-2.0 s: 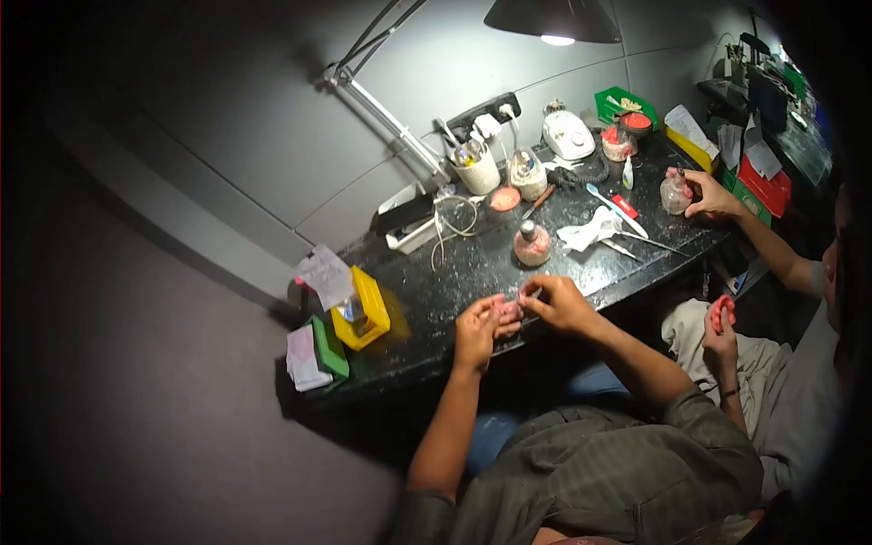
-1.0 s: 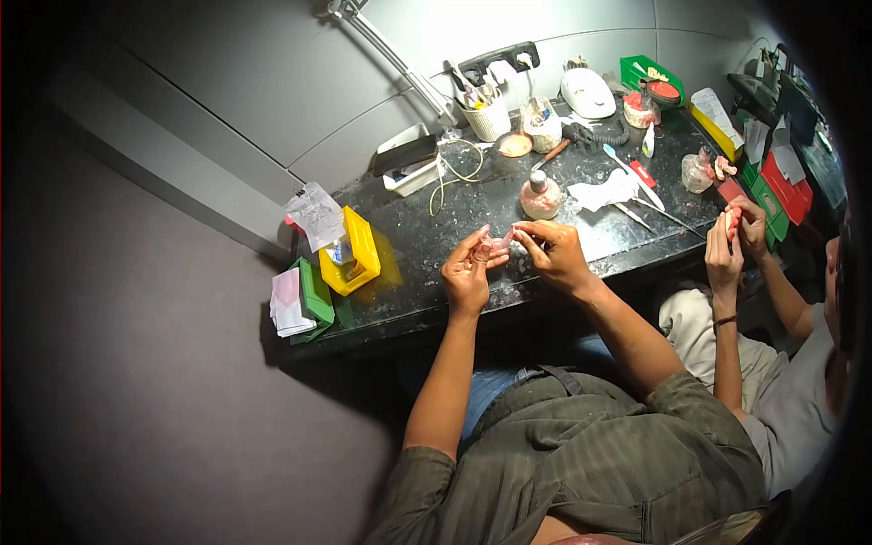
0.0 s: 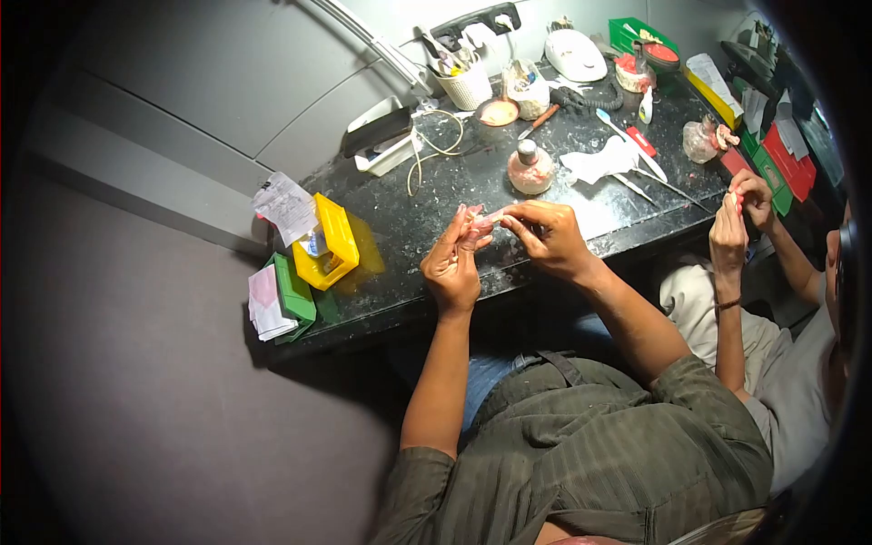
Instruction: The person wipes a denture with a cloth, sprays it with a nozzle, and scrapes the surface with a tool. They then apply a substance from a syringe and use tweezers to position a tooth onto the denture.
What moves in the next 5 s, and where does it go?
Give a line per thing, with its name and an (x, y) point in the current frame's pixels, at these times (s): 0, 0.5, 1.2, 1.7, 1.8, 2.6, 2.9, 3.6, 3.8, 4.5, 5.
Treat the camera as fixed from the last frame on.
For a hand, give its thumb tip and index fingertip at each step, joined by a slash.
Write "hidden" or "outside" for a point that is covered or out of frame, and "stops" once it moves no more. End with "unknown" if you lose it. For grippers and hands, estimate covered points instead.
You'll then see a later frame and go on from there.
left hand: (473, 227)/(464, 201) (479, 227)/(461, 199) (473, 229)/(459, 209) (473, 226)/(458, 218) (474, 227)/(459, 217) (475, 233)/(460, 204) (472, 232)/(455, 203) (468, 225)/(459, 210) (470, 225)/(466, 209) (459, 225)/(462, 205) (461, 226)/(463, 214)
right hand: (506, 218)/(506, 211) (506, 224)/(507, 219) (503, 235)/(505, 225) (502, 235)/(504, 226) (502, 231)/(505, 223) (501, 230)/(504, 222) (503, 230)/(507, 221) (500, 239)/(503, 228) (500, 233)/(504, 224) stops

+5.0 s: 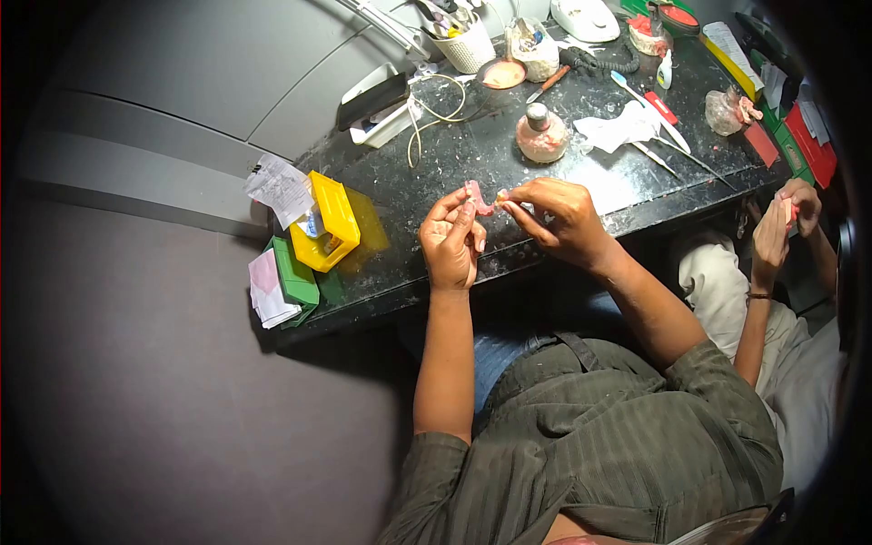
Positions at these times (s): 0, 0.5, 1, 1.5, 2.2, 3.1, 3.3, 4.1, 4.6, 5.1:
pink partial denture: (480, 203) (481, 208) (483, 208) (486, 201) (454, 188) (457, 187) (457, 187) (501, 190) (497, 192) (496, 195)
left hand: (466, 200)/(469, 187) (460, 198)/(470, 195) (464, 199)/(474, 188) (476, 200)/(465, 187) (434, 196)/(449, 189) (434, 196)/(447, 193) (436, 196)/(446, 193) (494, 207)/(478, 189) (487, 208)/(474, 190) (485, 207)/(473, 192)
right hand: (513, 204)/(513, 197) (513, 203)/(515, 197) (513, 204)/(515, 197) (516, 192)/(518, 185) (514, 197)/(512, 179) (506, 212)/(505, 184) (506, 213)/(504, 182) (520, 185)/(519, 164) (516, 191)/(518, 178) (515, 195)/(515, 182)

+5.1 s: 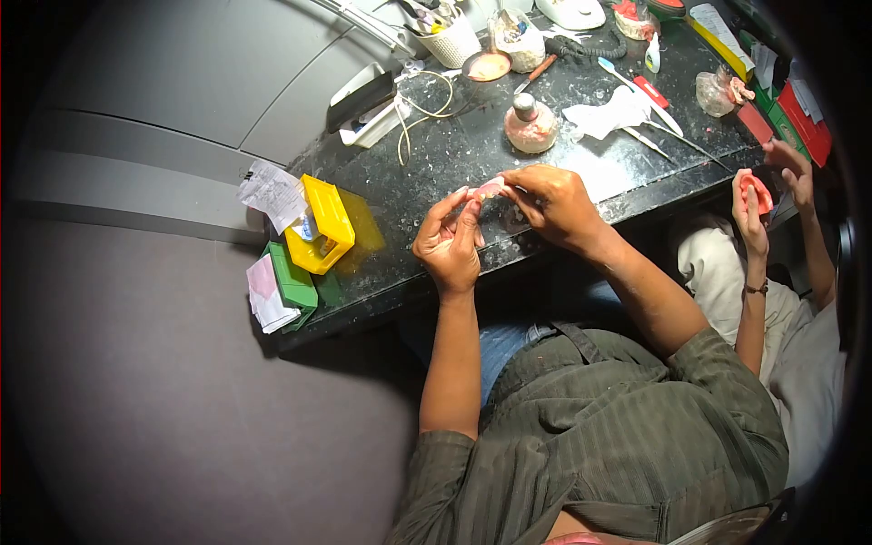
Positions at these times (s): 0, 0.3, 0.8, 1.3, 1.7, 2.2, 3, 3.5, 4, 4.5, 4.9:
pink partial denture: (486, 188) (485, 187) (482, 187) (481, 188) (481, 189) (481, 212) (481, 269) (474, 276) (486, 288) (484, 268) (486, 270)
left hand: (476, 201)/(463, 186) (473, 200)/(463, 187) (471, 197)/(461, 186) (470, 196)/(461, 188) (467, 196)/(459, 187) (459, 227)/(446, 215) (466, 294)/(433, 287) (467, 294)/(429, 275) (462, 273)/(437, 277) (466, 287)/(450, 264) (467, 280)/(455, 264)

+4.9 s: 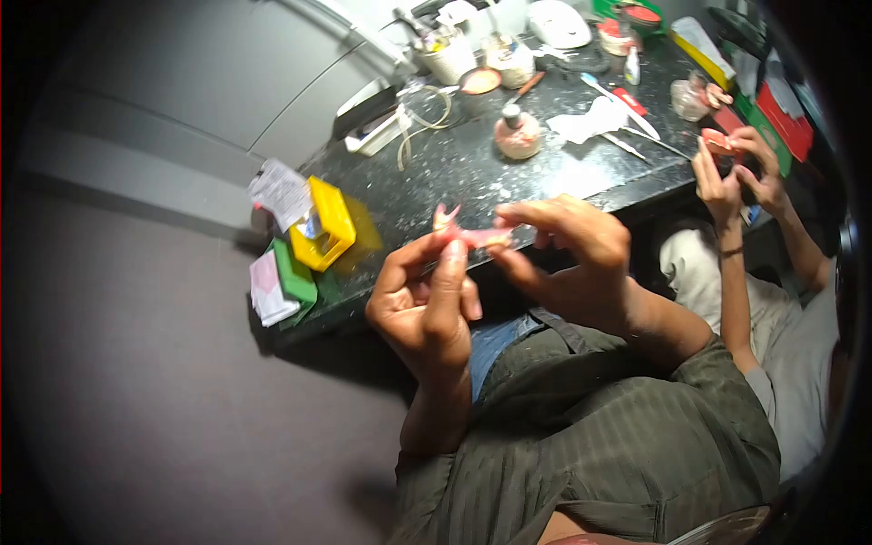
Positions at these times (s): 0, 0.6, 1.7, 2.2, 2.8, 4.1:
pink partial denture: (470, 236) (477, 244) (417, 235) (376, 242) (377, 254) (375, 259)
white tissue cloth: (587, 123) (587, 123) (587, 123) (587, 123) (587, 123) (515, 209)
left hand: (454, 246)/(444, 233) (472, 252)/(468, 238) (413, 231)/(411, 228) (369, 242)/(370, 238) (366, 248)/(364, 250) (524, 234)/(507, 197)
right hand: (504, 244)/(509, 208) (508, 266)/(516, 251) (554, 249)/(562, 214) (563, 238)/(572, 210) (591, 225)/(602, 201) (567, 191)/(572, 186)

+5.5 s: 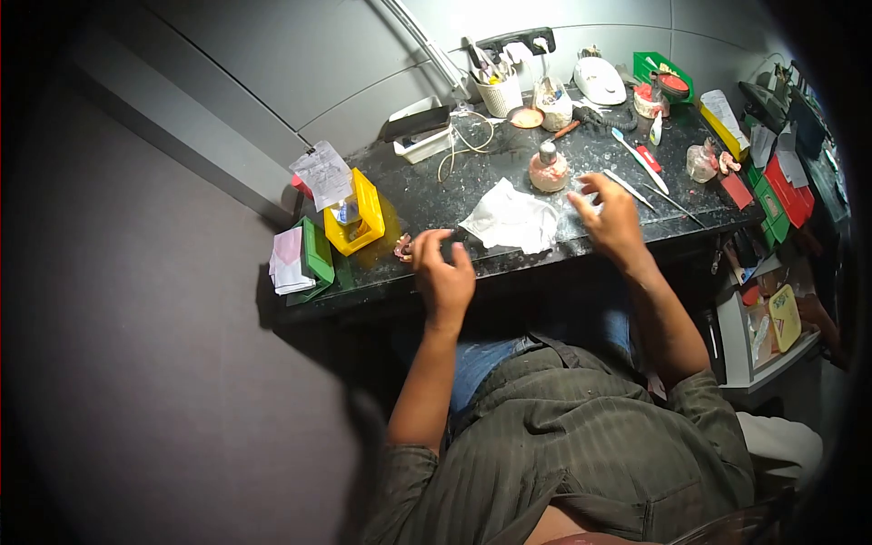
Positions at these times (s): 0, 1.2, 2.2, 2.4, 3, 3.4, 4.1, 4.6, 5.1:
pink partial denture: (403, 248) (410, 243) (449, 333) (461, 357) (430, 343) hidden hidden hidden hidden
metal air blow gun with long nozzle: hidden (713, 261) (754, 319) (757, 314) (761, 302) (637, 352) (617, 324) (691, 293) (785, 272)
left hand: (448, 240)/(442, 224) (405, 240)/(400, 234) (446, 341)/(447, 314) (450, 352)/(461, 330) (427, 340)/(430, 317) (427, 339)/(440, 349) (446, 337)/(456, 348) (407, 338)/(416, 338) (407, 334)/(415, 335)
right hand: (574, 192)/(583, 178) (700, 262)/(705, 268) (756, 307)/(749, 291) (762, 305)/(755, 281) (780, 325)/(743, 294) (617, 373)/(619, 349) (600, 345)/(612, 325) (675, 319)/(666, 291) (795, 301)/(772, 272)

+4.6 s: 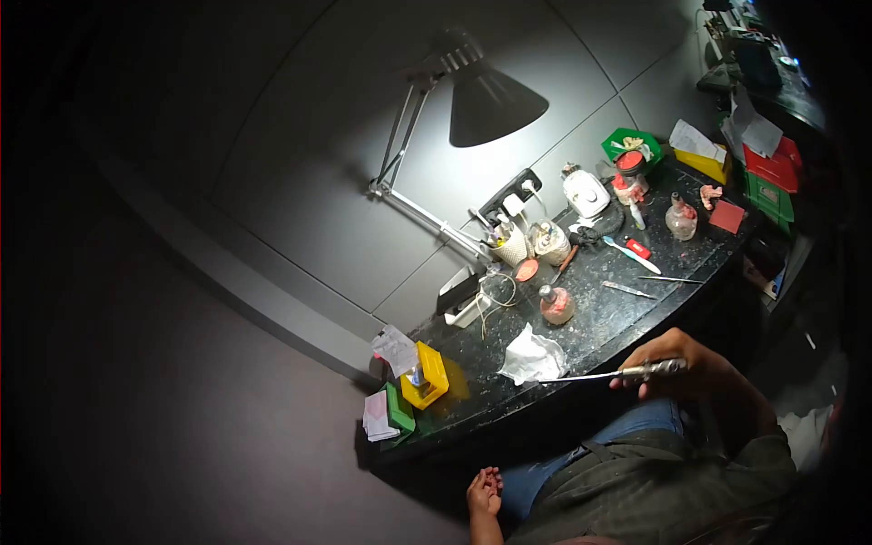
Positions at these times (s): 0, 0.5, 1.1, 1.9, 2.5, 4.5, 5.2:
metal air blow gun with long nozzle: (651, 369) (752, 283) (792, 322) (693, 359) (628, 396) (588, 415) (620, 384)
left hand: (479, 467)/(487, 466) (478, 463)/(486, 463) (482, 467)/(488, 467) (446, 386)/(456, 384) (462, 381)/(469, 382) stops
right hand: (637, 398)/(627, 378) (769, 305)/(742, 293) (784, 343)/(778, 341) (690, 399)/(668, 392) (635, 429)/(617, 424) (581, 441)/(584, 429) (617, 413)/(614, 396)

